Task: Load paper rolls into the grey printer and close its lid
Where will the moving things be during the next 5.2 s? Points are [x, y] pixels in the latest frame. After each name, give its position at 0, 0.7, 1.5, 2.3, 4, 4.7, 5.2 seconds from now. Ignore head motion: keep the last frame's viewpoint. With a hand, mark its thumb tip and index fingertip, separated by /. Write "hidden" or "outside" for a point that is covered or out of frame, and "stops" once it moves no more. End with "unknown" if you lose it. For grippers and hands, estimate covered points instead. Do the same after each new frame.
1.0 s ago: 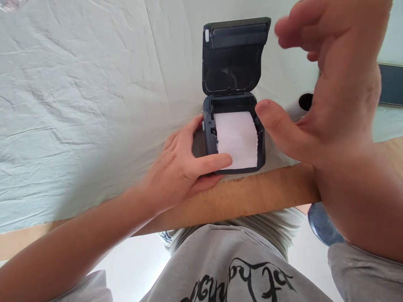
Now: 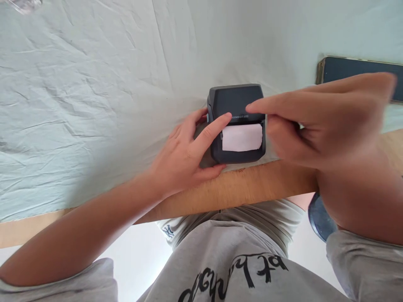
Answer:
grey label printer with hinged lid: [237, 123] [235, 123] [243, 131] [243, 130] [246, 131] stops
left hand: [216, 162]/[229, 115] [225, 167]/[218, 107] [228, 175]/[220, 117] [229, 172]/[219, 123] [229, 158]/[219, 116] stops
right hand: [265, 119]/[243, 127] [250, 118]/[247, 121] [287, 140]/[260, 153] [280, 138]/[253, 148] unknown

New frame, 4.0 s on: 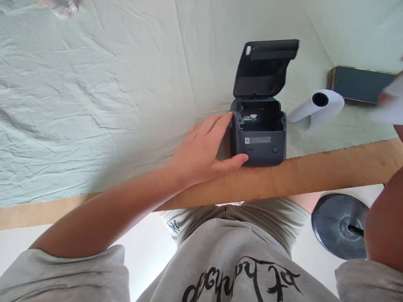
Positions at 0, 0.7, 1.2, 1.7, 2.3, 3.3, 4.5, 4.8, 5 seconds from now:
thin paper roll with wide black core: [313, 107] [313, 107] [316, 105] [308, 98] [258, 114] [260, 129] [264, 142] stops
left hand: [242, 154]/[232, 115] [241, 155]/[233, 115] [242, 155]/[233, 115] [242, 155]/[233, 114] [243, 158]/[231, 115] [234, 175]/[250, 147] [243, 173]/[238, 110] [242, 174]/[234, 113] [241, 171]/[234, 110]

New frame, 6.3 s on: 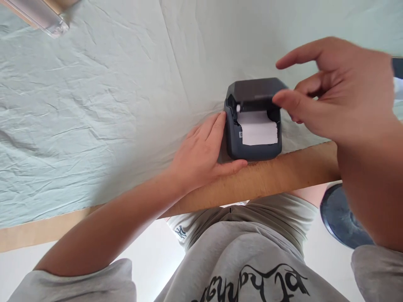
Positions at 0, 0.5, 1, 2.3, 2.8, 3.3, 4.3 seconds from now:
white paper roll with narrow core: [398, 87] [398, 87] [398, 87] hidden [365, 97] [304, 92] [256, 127]
thin paper roll with wide black core: [257, 126] [255, 120] [312, 91] [305, 100] stops
left hand: [246, 163]/[229, 114] [244, 163]/[230, 114] [243, 162]/[226, 114] [242, 163]/[227, 114] [240, 162]/[226, 114] [240, 162]/[225, 114] [238, 160]/[247, 137]
right hand: [259, 94]/[262, 71] [247, 118]/[249, 107] [294, 87]/[289, 90] unknown

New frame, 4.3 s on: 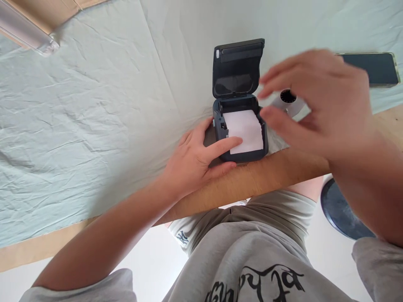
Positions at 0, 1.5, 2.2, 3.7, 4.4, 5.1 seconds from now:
white paper roll with narrow core: [242, 129] [244, 139] stops
left hand: [231, 162]/[237, 139] [231, 165]/[232, 125] [227, 163]/[229, 124] [232, 164]/[234, 125] [228, 155]/[219, 109] [243, 171]/[228, 119]
right hand: [255, 112]/[249, 99] [256, 136]/[243, 120] [257, 137]/[238, 118] [258, 139]/[242, 121] [253, 153]/[237, 119] [256, 164]/[249, 100]

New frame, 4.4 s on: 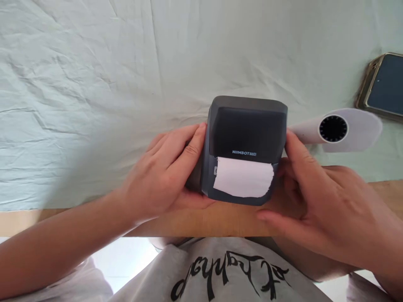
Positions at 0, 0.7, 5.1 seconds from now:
grey label printer with hinged lid: [244, 149] [247, 161] [245, 163]
thin paper roll with wide black core: [327, 131] [327, 131] [275, 140]
left hand: [215, 187]/[219, 118] [229, 206]/[228, 138] [222, 208]/[223, 128]
right hand: [249, 185]/[244, 130] [248, 206]/[268, 121] [294, 166]/[301, 137]

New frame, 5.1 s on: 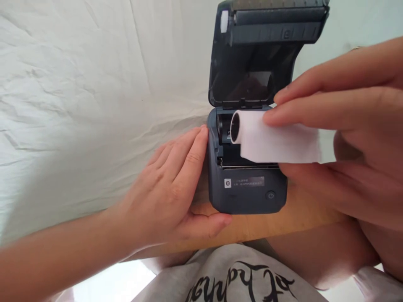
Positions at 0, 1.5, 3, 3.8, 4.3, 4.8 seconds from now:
thin paper roll with wide black core: [272, 134] [253, 184] [255, 183] [255, 183] [256, 148] hidden
left hand: [229, 213]/[219, 126] [221, 200]/[240, 184] [230, 213]/[222, 135] [231, 213]/[220, 136] [233, 207]/[224, 134] [230, 214]/[221, 133]
right hand: [296, 156]/[297, 128] [332, 115]/[283, 65] [283, 172]/[255, 97] [267, 109]/[271, 124] [246, 143]/[254, 118] unknown

